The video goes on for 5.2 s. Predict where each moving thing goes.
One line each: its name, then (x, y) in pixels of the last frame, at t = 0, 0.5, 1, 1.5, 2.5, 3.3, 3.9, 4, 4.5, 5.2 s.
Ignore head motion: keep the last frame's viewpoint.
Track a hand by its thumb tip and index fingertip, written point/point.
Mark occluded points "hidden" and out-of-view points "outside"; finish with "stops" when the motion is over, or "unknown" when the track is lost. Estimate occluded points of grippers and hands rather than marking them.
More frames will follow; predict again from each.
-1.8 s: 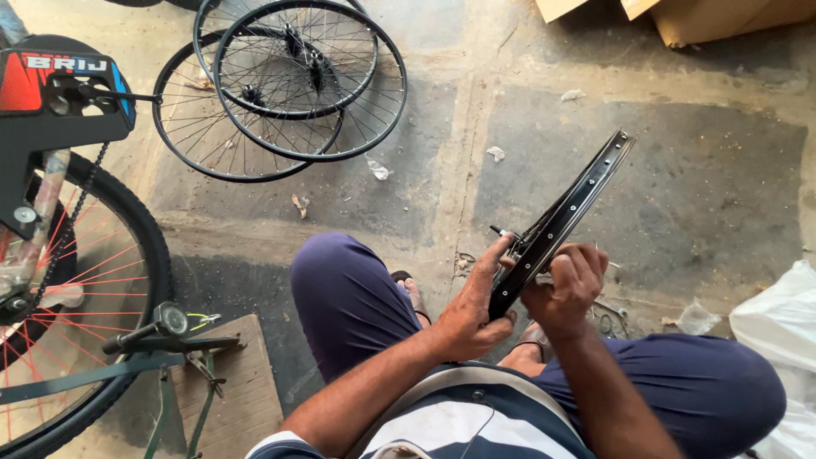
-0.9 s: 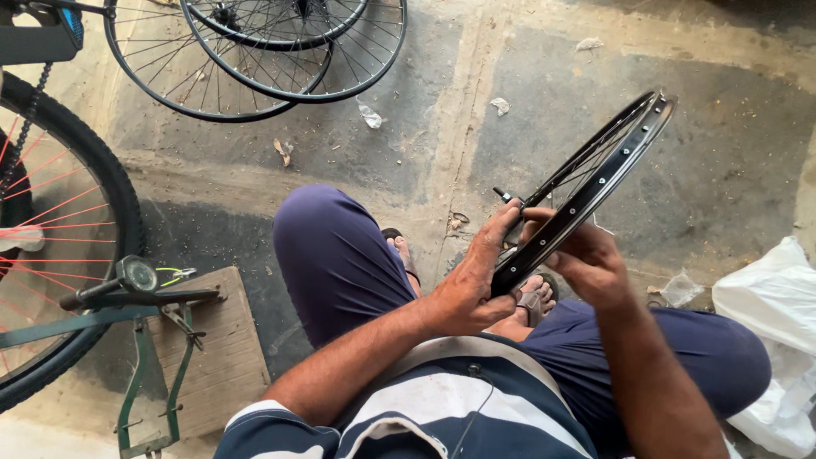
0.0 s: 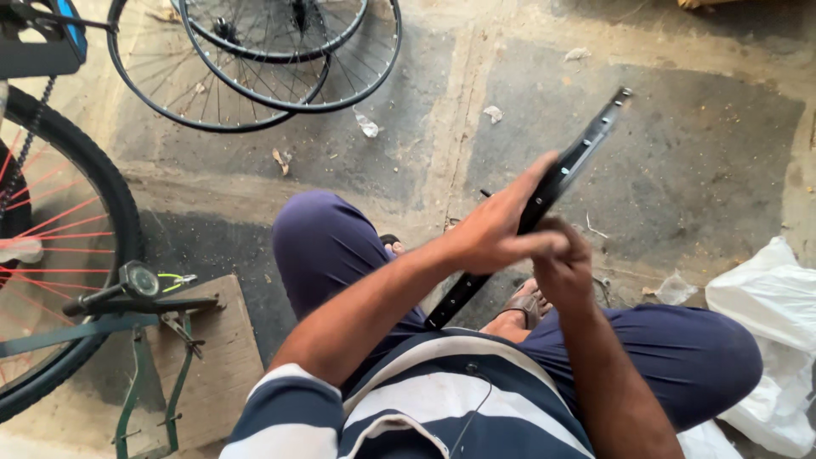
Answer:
black spoked bicycle wheel: (546, 198) (547, 190) (554, 186) (559, 185) (565, 188) (564, 190) (562, 190) (561, 189) (561, 186) (552, 195)
left hand: (549, 247)/(544, 158) (506, 275)/(518, 201) (501, 283)/(502, 197) (508, 282)/(502, 198) (502, 288)/(500, 201) (505, 288)/(501, 203) (502, 290)/(498, 202) (504, 289)/(496, 201) (500, 288)/(499, 202) (507, 269)/(522, 194)
right hand: (538, 240)/(530, 229) (548, 238)/(552, 221) (533, 240)/(529, 203) (540, 247)/(544, 218) (509, 212)/(523, 194) (513, 221)/(551, 229) (543, 231)/(527, 208) (535, 240)/(521, 208) (511, 216)/(548, 225) (549, 241)/(549, 227)

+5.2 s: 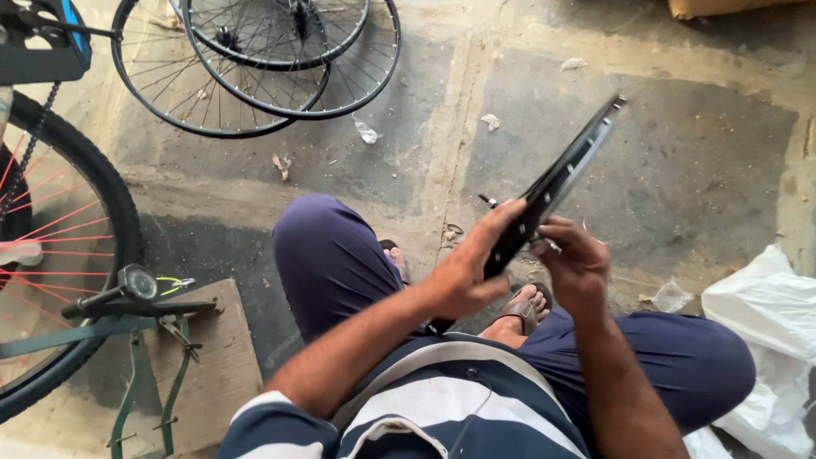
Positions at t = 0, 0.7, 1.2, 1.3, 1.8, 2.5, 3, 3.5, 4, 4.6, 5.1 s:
black spoked bicycle wheel: (546, 201) (560, 199) (562, 197) (549, 190) (522, 189) (548, 194) (551, 193) (552, 193) (532, 197) (559, 197) (562, 196)
small metal spoke wrench: (544, 244) (542, 259) (553, 251) (551, 251) (542, 252) (529, 254) (531, 256) (533, 257) (539, 227) (546, 246) (549, 257)
left hand: (502, 275)/(517, 200) (521, 303)/(501, 211) (523, 301)/(503, 210) (523, 288)/(499, 203) (497, 278)/(500, 210) (494, 295)/(488, 210) (497, 294)/(489, 210) (501, 297)/(490, 213) (525, 246)/(530, 160) (525, 291)/(513, 208) (521, 291)/(506, 207)
right hand: (544, 246)/(544, 233) (512, 241)/(539, 242) (521, 261)/(521, 233) (521, 244)/(531, 248) (520, 241)/(533, 211) (500, 233)/(530, 244) (537, 234)/(518, 214) (501, 230)/(537, 253) (548, 239)/(551, 228) (530, 251)/(533, 214) (525, 265)/(537, 238)

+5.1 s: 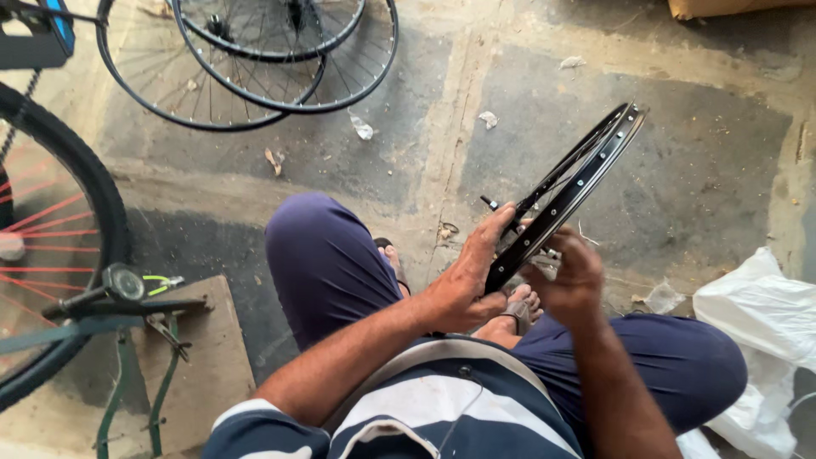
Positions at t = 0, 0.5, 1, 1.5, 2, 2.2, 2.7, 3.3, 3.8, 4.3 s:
black spoked bicycle wheel: (561, 199) (557, 202) (548, 202) (554, 198) (557, 196) (556, 195) (538, 205) (558, 202) (560, 202) (540, 208)
left hand: (518, 294)/(505, 209) (493, 293)/(503, 209) (487, 293)/(496, 212) (504, 290)/(501, 209) (515, 293)/(501, 208) (515, 293)/(498, 207) (549, 240)/(540, 158) (514, 297)/(508, 219) (501, 296)/(499, 219) (480, 295)/(486, 215)
right hand: (522, 268)/(534, 241) (520, 239)/(538, 234) (492, 232)/(502, 206) (516, 234)/(537, 238) (535, 238)/(526, 220) (524, 247)/(524, 222) (527, 236)/(527, 234) (537, 240)/(522, 223) (514, 251)/(533, 241) (504, 258)/(503, 229)

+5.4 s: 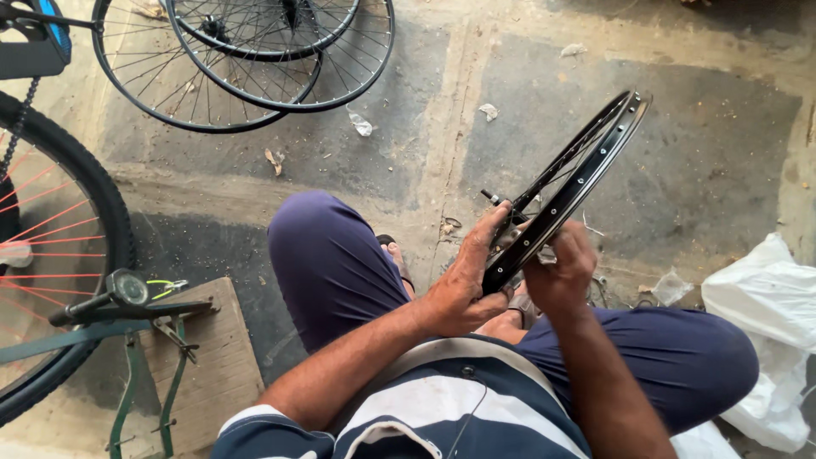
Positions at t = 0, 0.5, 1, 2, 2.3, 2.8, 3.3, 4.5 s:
black spoked bicycle wheel: (562, 194) (563, 193) (566, 194) (571, 197) (571, 197) (563, 194) (565, 189) (584, 197)
left hand: (504, 290)/(500, 210) (509, 292)/(499, 211) (507, 296)/(503, 211) (518, 287)/(528, 218) (524, 294)/(513, 207) (525, 291)/(513, 207) (526, 290)/(509, 206) (516, 293)/(524, 202)
right hand: (520, 245)/(534, 232) (531, 265)/(519, 230) (520, 245)/(533, 220) (546, 246)/(541, 223) (517, 238)/(547, 233) (543, 235)/(530, 213) (522, 242)/(532, 215) (526, 236)/(538, 208)

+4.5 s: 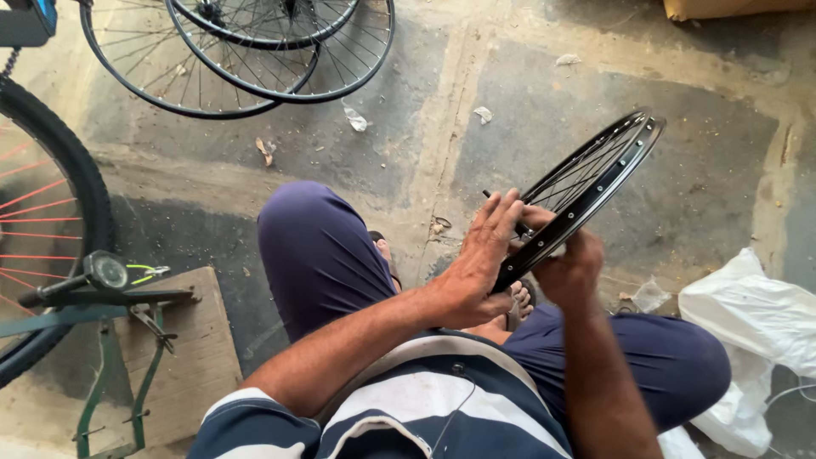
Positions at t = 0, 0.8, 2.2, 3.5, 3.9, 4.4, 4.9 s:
black spoked bicycle wheel: (574, 201) (553, 189) (545, 188) (531, 198) (531, 200) (545, 194) (540, 201)
small metal spoke wrench: hidden (544, 241) (540, 241) hidden (546, 220) (529, 250) (516, 241)
left hand: (503, 293)/(515, 203) (497, 286)/(494, 196) (498, 286)/(489, 197) (520, 266)/(506, 175) (495, 273)/(511, 189) (494, 291)/(485, 206) (479, 297)/(488, 213)
right hand: (516, 237)/(529, 210) (514, 241)/(521, 213) (515, 231)/(525, 224) (521, 243)/(526, 223) (551, 234)/(553, 222) (517, 240)/(519, 221) (515, 247)/(509, 228)

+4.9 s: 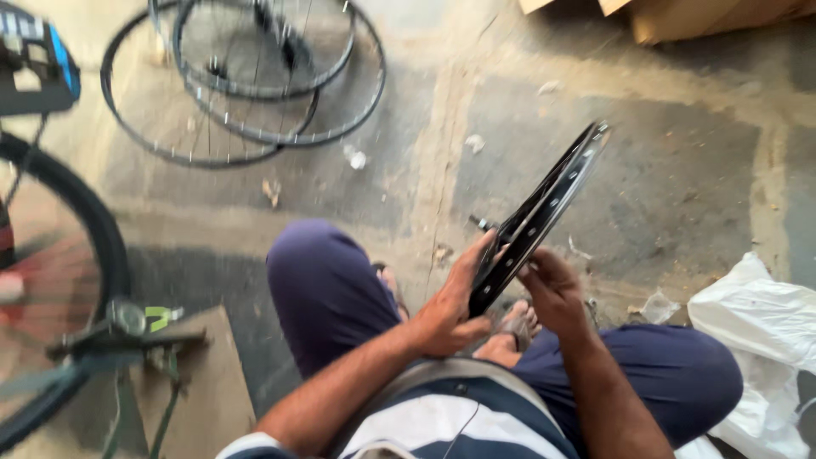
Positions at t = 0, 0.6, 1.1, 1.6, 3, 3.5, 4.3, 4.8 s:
black spoked bicycle wheel: (535, 221) (514, 221) (517, 219) (521, 218) (542, 215) (535, 213) (541, 214) (546, 217)
small metal spoke wrench: (517, 261) (503, 253) (505, 259) hidden hidden (526, 262) (534, 263) (542, 257)
left hand: (485, 319)/(487, 235) (471, 299)/(466, 217) (471, 304)/(470, 222) (478, 305)/(470, 223) (498, 315)/(487, 227) (499, 308)/(482, 224) (499, 313)/(486, 228) (504, 315)/(489, 230)
right hand: (517, 267)/(509, 249) (489, 249)/(499, 238) (483, 246)/(506, 240) (506, 256)/(493, 232) (527, 255)/(511, 237) (495, 244)/(526, 253) (497, 244)/(529, 245) (538, 252)/(517, 235)

